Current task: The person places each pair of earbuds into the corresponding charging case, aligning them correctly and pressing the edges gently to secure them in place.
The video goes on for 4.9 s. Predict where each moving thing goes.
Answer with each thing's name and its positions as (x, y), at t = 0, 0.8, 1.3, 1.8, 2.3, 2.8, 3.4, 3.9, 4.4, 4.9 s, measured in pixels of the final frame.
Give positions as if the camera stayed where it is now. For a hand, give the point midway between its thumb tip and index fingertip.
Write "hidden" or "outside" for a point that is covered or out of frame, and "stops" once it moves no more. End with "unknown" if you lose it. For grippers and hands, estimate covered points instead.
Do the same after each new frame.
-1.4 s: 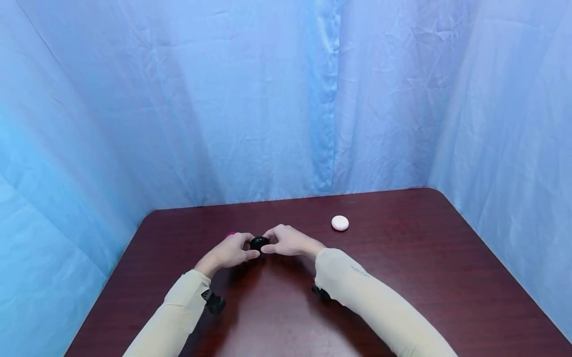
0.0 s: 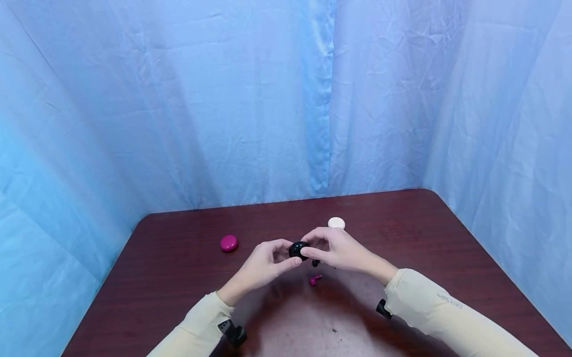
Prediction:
right hand: (306, 248) (304, 246) (305, 244) (304, 240) (304, 236) (304, 235) (309, 236) (313, 250) (316, 262) (317, 262)

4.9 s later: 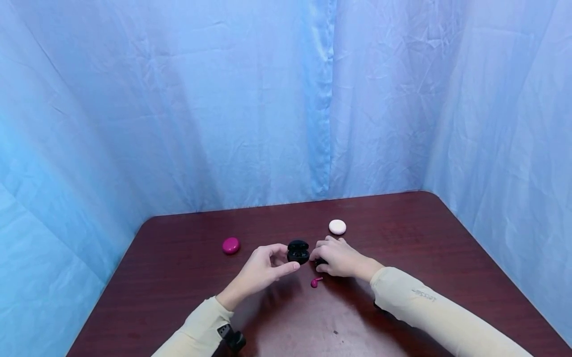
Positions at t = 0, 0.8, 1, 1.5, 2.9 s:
black earbud: (319, 262) (317, 262) (316, 262) (311, 259) (309, 231)
right hand: (318, 264) (318, 264) (317, 264) (314, 259) (311, 233)

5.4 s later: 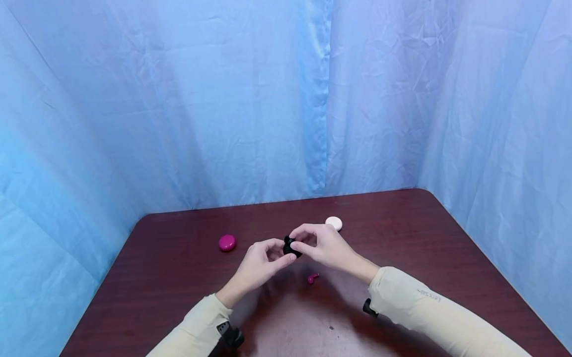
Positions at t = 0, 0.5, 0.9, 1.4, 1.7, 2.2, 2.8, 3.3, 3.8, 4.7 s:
black earbud: hidden hidden hidden (323, 254) (323, 254) (323, 254) (324, 254) (324, 253) (322, 253) (306, 247)
right hand: (295, 242) (296, 243) (297, 243) (309, 235) (319, 238) (323, 254) (327, 254) (327, 254) (324, 252) (309, 247)

